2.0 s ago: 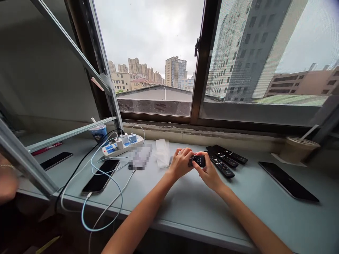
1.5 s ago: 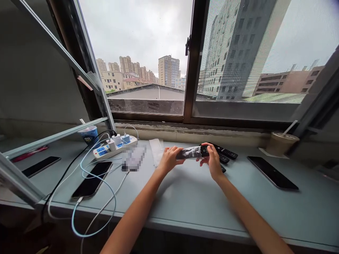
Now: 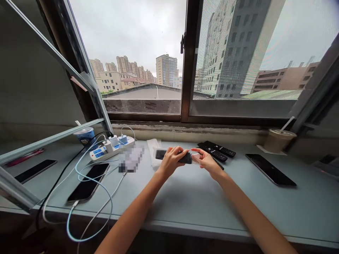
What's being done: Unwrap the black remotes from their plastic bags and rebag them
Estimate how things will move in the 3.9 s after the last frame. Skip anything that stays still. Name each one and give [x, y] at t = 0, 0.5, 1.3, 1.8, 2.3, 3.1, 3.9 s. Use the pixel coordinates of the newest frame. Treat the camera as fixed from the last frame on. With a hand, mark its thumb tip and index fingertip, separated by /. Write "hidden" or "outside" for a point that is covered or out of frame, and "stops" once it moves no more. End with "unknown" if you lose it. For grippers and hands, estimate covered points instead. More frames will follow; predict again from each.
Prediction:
black remote control: [174, 157] [174, 156] [174, 155] [175, 154] [187, 152] [189, 148] [192, 156]
clear plastic bag: [179, 157] [178, 156] [175, 156] [176, 155] [189, 152] [190, 149] [195, 159]
clear plastic bag: [154, 150] [154, 150] [154, 150] [154, 150] [154, 147] [158, 141] [185, 149]
left hand: [184, 162]/[189, 151] [186, 160]/[191, 148] [177, 160]/[184, 149] [179, 159]/[184, 148] [162, 147]/[162, 146] [157, 146]/[159, 145] [181, 151]/[177, 141]
right hand: [190, 155]/[190, 151] [192, 153]/[193, 161] [192, 153]/[189, 151] [191, 153]/[187, 151] [199, 150]/[197, 149] [193, 159]/[190, 152] [192, 153]/[190, 147]

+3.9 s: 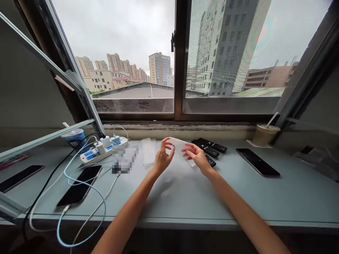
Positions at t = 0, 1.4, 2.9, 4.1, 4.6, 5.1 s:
black remote control: [206, 157] [199, 153] [191, 141] [193, 149] [185, 153] [170, 158]
clear plastic bag: [179, 147] [149, 150] [153, 151] [158, 154] [158, 157] [156, 162]
left hand: [174, 149]/[171, 139] [164, 154]/[169, 152] [165, 149]/[167, 147] [173, 153]/[174, 149] [176, 157]/[177, 153] [182, 159]/[178, 153]
right hand: [185, 150]/[184, 145] [202, 159]/[206, 156] [203, 146]/[197, 144] [207, 144]/[207, 143] [197, 144]/[193, 145] [181, 155]/[179, 152]

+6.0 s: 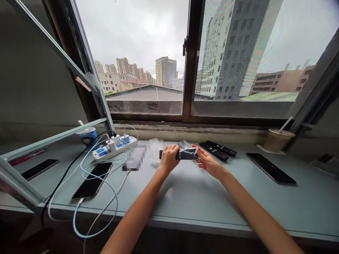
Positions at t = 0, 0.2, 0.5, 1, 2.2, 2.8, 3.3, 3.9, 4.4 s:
clear plastic bag: [178, 155] [178, 157] [176, 158] [181, 157] [183, 156] [184, 159] [183, 156] stops
left hand: [178, 154]/[180, 154] [181, 156]/[183, 156] [184, 159]/[187, 159] [182, 158]/[191, 156] [184, 163]/[192, 162] [187, 168]/[193, 162] [186, 162]/[189, 165] [184, 165]/[192, 167] [164, 155]/[163, 151]
right hand: [197, 150]/[191, 147] [192, 155]/[189, 151] [189, 157]/[188, 158] [186, 161]/[191, 167] [202, 150]/[198, 149] [197, 153]/[194, 153] [197, 154]/[194, 153] [210, 155]/[206, 150] [216, 156]/[213, 151]

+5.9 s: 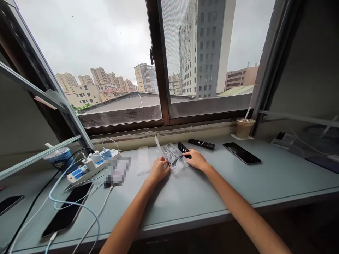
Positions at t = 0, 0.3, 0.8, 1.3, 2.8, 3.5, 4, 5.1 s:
black remote control: [185, 151] [192, 148] [203, 134] [180, 140] [172, 138] [171, 139] [179, 141] [177, 150]
clear plastic bag: [160, 150] [162, 149] [153, 150] [150, 144] [149, 158] [146, 158] [148, 159] [151, 162]
left hand: [169, 166]/[170, 165] [166, 171]/[170, 163] [153, 151]/[154, 150] [150, 147]/[153, 144] [162, 154]/[164, 154] [159, 153]/[161, 151] [159, 156]/[162, 158] [167, 158]/[168, 156]
right hand: [188, 159]/[182, 155] [190, 157]/[183, 151] [187, 149]/[181, 145] [181, 155]/[175, 156] [192, 150]/[181, 156] [191, 145]/[182, 152] [196, 140]/[193, 140] [174, 156]/[172, 151]

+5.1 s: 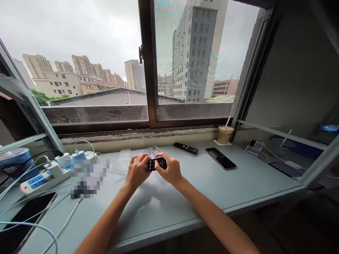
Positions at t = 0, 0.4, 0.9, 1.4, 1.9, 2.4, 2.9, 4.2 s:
black remote control: [152, 165] [150, 162] [155, 155] [150, 158] [141, 165] [140, 168] [147, 164] [151, 166]
clear plastic bag: [131, 169] [132, 165] [143, 158] [144, 158] [145, 164] [144, 168] [149, 166] [153, 170]
left hand: [150, 164]/[151, 162] [148, 162]/[149, 156] [148, 160]/[144, 155] [150, 162]/[147, 155] [155, 168]/[153, 157] [158, 171]/[158, 159] [152, 167]/[158, 159] [143, 164]/[146, 167]
right hand: [157, 162]/[155, 156] [153, 164]/[152, 151] [172, 144]/[160, 144] [166, 148]/[157, 148] [158, 157]/[158, 151] [156, 164]/[156, 158] [156, 164]/[156, 159] [165, 158]/[163, 154]

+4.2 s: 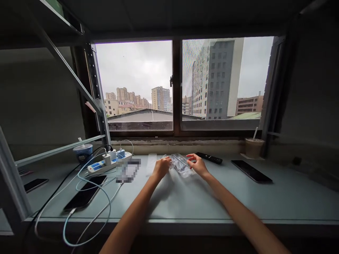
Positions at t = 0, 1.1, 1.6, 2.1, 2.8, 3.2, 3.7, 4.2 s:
black remote control: [210, 158] [208, 158] [208, 160] [204, 160] stops
clear plastic bag: [151, 163] [151, 163] [156, 163] [158, 164] [158, 163] [162, 167] [162, 167] [164, 170]
left hand: [170, 162]/[172, 167] [186, 171]/[185, 164] [157, 167]/[159, 166] [184, 176]/[179, 165] [158, 172]/[163, 168] [158, 167]/[164, 162] [158, 170]/[161, 169] [155, 174]/[165, 170]
right hand: [189, 161]/[188, 158] [210, 162]/[211, 159] [211, 165]/[210, 161] [208, 165]/[207, 163] [207, 167]/[207, 159] [208, 166]/[205, 159] [206, 166]/[206, 160] [205, 166]/[206, 161]

